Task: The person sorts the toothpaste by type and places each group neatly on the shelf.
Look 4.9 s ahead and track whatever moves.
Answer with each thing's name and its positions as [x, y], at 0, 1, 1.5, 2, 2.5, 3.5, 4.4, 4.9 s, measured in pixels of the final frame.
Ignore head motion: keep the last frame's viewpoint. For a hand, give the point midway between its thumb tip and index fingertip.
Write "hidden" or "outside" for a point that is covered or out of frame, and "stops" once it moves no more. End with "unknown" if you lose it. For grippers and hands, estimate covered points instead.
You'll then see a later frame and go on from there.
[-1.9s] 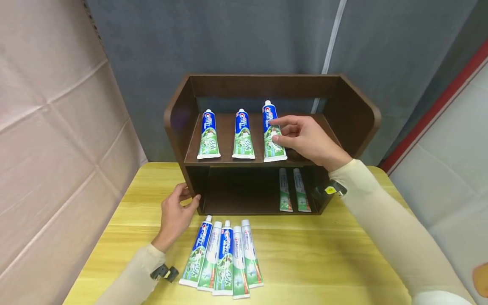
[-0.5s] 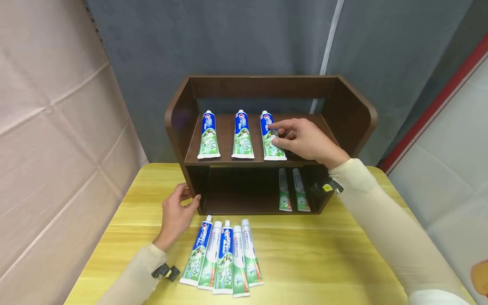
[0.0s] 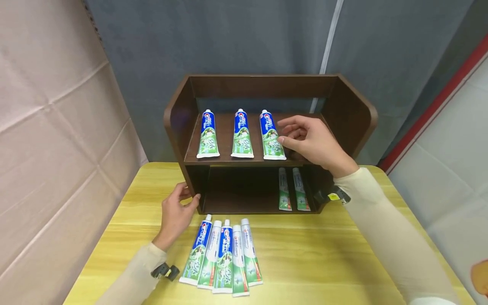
right hand: [279, 133] [283, 151] [278, 177] [266, 201] [256, 223] [252, 249] [249, 255] [250, 255]

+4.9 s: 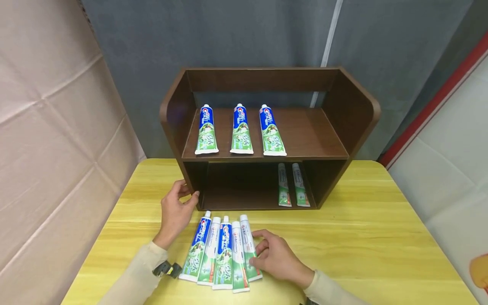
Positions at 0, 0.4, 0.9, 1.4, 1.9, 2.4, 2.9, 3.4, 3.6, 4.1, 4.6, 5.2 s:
slim white and green toothpaste tube: [249, 248] [252, 243] [254, 234] [257, 222] [259, 208] [260, 197] [260, 190] stops
right hand: [250, 252] [251, 254] [254, 243] [257, 231] [258, 217] [260, 205] [261, 197] [262, 193] [262, 193] [260, 193] [264, 194] [262, 199]

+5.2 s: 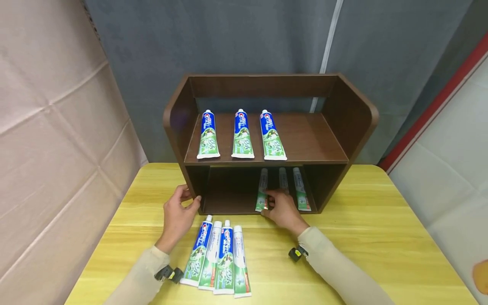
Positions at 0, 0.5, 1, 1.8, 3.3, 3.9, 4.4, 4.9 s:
right hand: [263, 203] [265, 203] [262, 211] [252, 226] [241, 261] [236, 264] [234, 275] [235, 275]

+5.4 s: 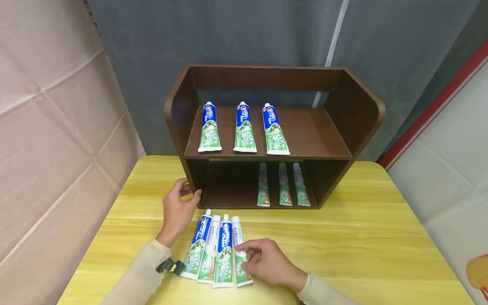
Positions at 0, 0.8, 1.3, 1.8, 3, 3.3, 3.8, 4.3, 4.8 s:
slim white and green toothpaste tube: [240, 252] [243, 240] [245, 229] [245, 221] [245, 196] [243, 192] [243, 188] stops
right hand: [237, 263] [241, 251] [243, 240] [243, 231] [242, 203] [241, 198] [241, 193] stops

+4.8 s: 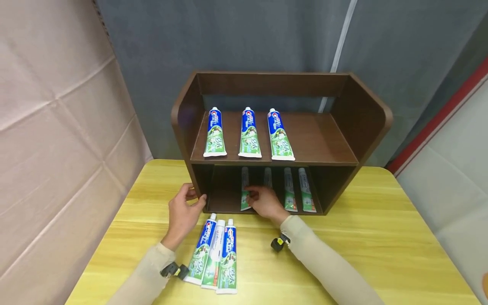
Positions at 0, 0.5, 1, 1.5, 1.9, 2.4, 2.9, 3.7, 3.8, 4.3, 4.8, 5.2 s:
right hand: [244, 196] [247, 196] [250, 194] [248, 199] [247, 209] [239, 223] [234, 238] [229, 248] [228, 249] [221, 251] [223, 255] [229, 254]

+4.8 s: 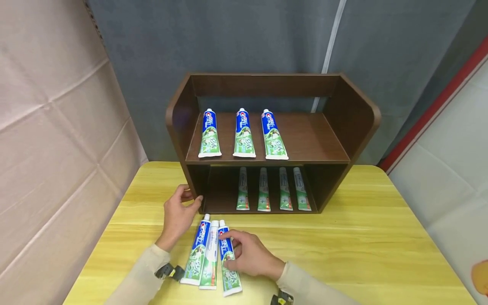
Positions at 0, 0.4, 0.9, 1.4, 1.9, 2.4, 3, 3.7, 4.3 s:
blue and green Crest toothpaste tube: [228, 258] [233, 257] [240, 251] [248, 244] [254, 242] [260, 239] [271, 230] [287, 214] [300, 195]
right hand: [220, 255] [226, 254] [234, 248] [243, 241] [250, 238] [257, 235] [268, 224] [286, 204] [301, 185]

